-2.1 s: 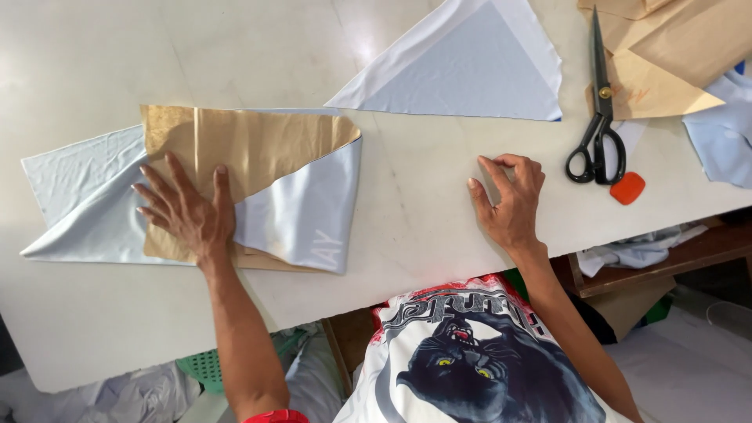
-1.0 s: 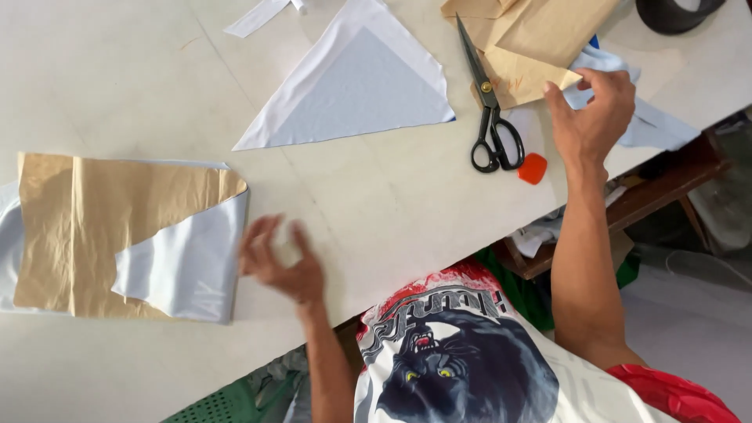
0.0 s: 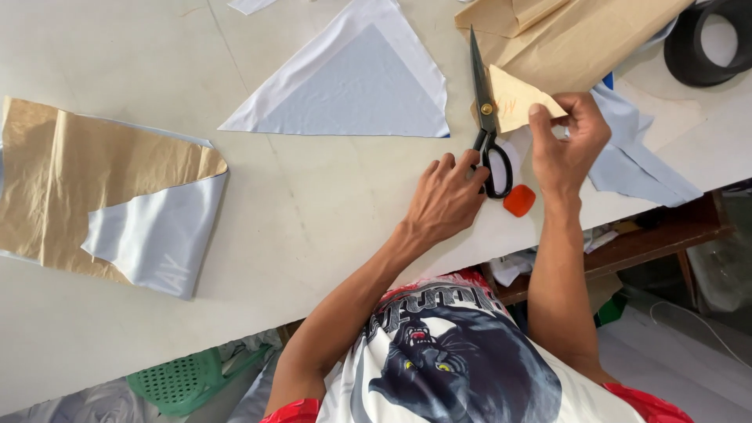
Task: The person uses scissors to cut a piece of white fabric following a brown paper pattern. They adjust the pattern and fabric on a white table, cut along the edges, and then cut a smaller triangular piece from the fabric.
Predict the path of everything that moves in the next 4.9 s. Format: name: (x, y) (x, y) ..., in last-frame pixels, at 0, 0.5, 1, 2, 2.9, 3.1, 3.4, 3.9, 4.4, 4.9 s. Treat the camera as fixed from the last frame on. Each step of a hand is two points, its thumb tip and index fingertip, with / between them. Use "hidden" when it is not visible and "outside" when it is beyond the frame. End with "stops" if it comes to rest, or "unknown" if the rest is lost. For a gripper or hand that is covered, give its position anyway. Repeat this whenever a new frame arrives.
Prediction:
small brown paper pattern marked MM: (519, 100) (558, 97) (429, 161) (379, 152) (367, 116) (362, 110) stops
black tailor's scissors: (488, 122) (490, 129) (471, 112) stops
left hand: (478, 190)/(476, 179) (475, 199)/(475, 178) (432, 155)/(421, 161) (360, 146)/(361, 152) (313, 127)/(314, 136) stops
right hand: (537, 105)/(545, 111) (589, 92)/(601, 89) (432, 132)/(440, 98) (407, 122)/(411, 137) (364, 83)/(379, 76) (361, 71)/(374, 70) (371, 75)/(374, 60) (371, 112)/(373, 103) (378, 112)/(375, 105) (380, 120)/(378, 117)

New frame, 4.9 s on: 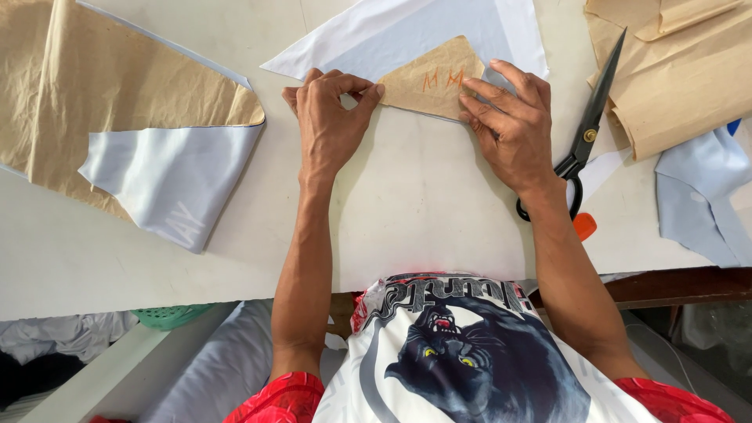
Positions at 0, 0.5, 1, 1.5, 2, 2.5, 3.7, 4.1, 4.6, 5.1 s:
left hand: (381, 88)/(379, 101) (381, 89)/(376, 102) (373, 91)/(367, 101) (375, 89)/(366, 97) (372, 98)/(372, 81) (451, 136)/(426, 103) (437, 109)/(431, 93) (446, 105)/(463, 78) (450, 110)/(471, 81) (451, 113)/(476, 86)
right hand: (462, 106)/(460, 101) (460, 104)/(458, 97) (459, 106)/(458, 101) (458, 103)/(456, 101) (462, 98)/(458, 97) (460, 98)/(457, 96) (457, 103)/(456, 64) (460, 101)/(456, 63) (558, 131)/(564, 116) (538, 200)/(573, 168)

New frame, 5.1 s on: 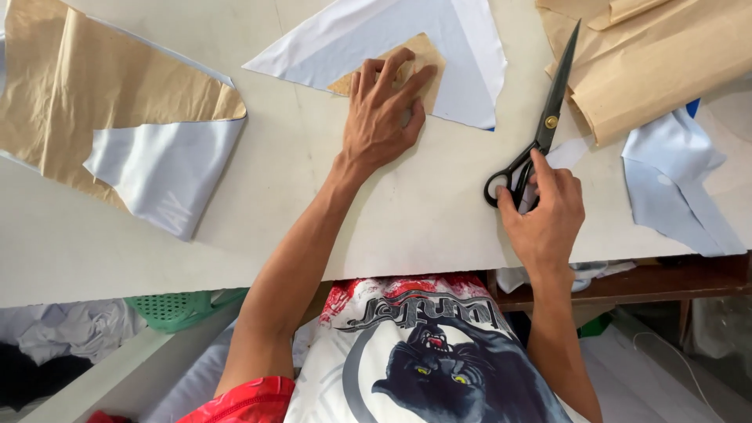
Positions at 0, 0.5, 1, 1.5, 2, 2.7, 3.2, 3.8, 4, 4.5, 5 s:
black tailor's scissors: (544, 134) (546, 141) (437, 218) (401, 209) (390, 197) (391, 187) (394, 180) (397, 172) (396, 172) (397, 164) (401, 157)
right hand: (503, 187)/(532, 153) (517, 192)/(546, 140) (437, 267)/(450, 231) (395, 253)/(418, 222) (379, 238)/(404, 211) (375, 233)/(404, 206) (379, 226)/(407, 200) (379, 218)/(408, 193) (377, 217)/(409, 191) (378, 209)/(411, 185) (381, 202)/(414, 177)

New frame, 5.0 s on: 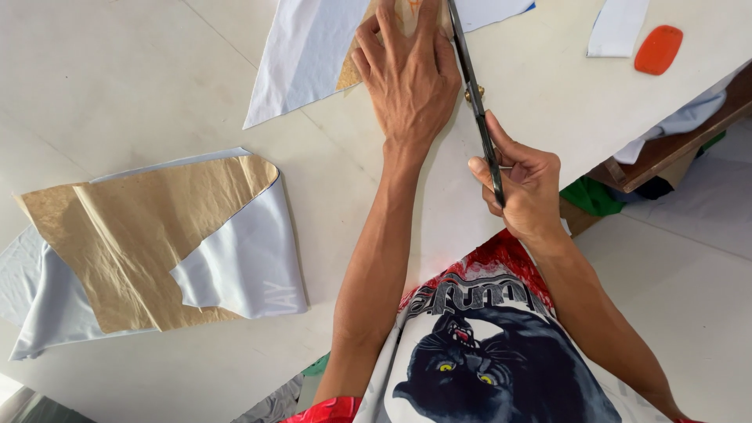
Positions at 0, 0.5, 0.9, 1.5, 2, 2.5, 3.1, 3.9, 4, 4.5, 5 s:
black tailor's scissors: (477, 102) (478, 95) (477, 88) (501, 92) (551, 35) (580, 10) outside outside outside outside outside
left hand: (428, 38)/outside (428, 39)/outside (429, 37)/outside (433, 35)/outside (431, 35)/outside (430, 25)/outside (427, 31)/outside (427, 24)/outside stops
right hand: (473, 162)/(487, 113) (474, 156)/(486, 105) (475, 150)/(486, 104) (525, 146)/(514, 100) (606, 87)/(582, 39) (662, 41)/(615, 1) (649, 25)/outside (640, 36)/outside (635, 39)/outside (631, 39)/outside (623, 37)/outside

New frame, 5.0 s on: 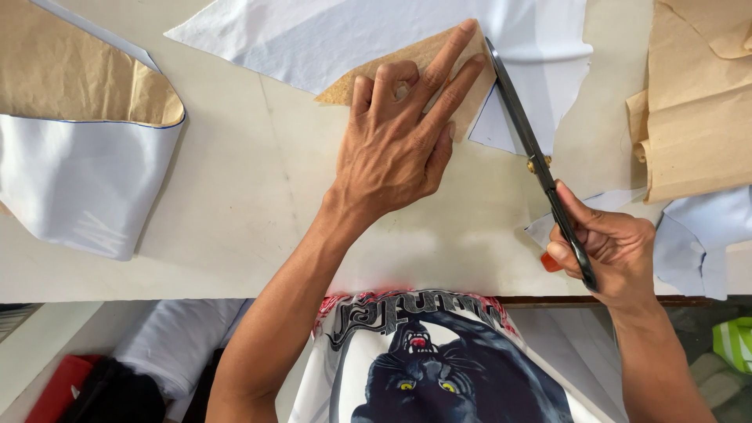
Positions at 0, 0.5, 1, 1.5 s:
black tailor's scissors: (542, 170) (541, 165) (543, 157) (542, 153)
right hand: (551, 249)/(565, 188) (551, 243)/(565, 183) (552, 237)/(566, 175) (559, 233)/(566, 171)

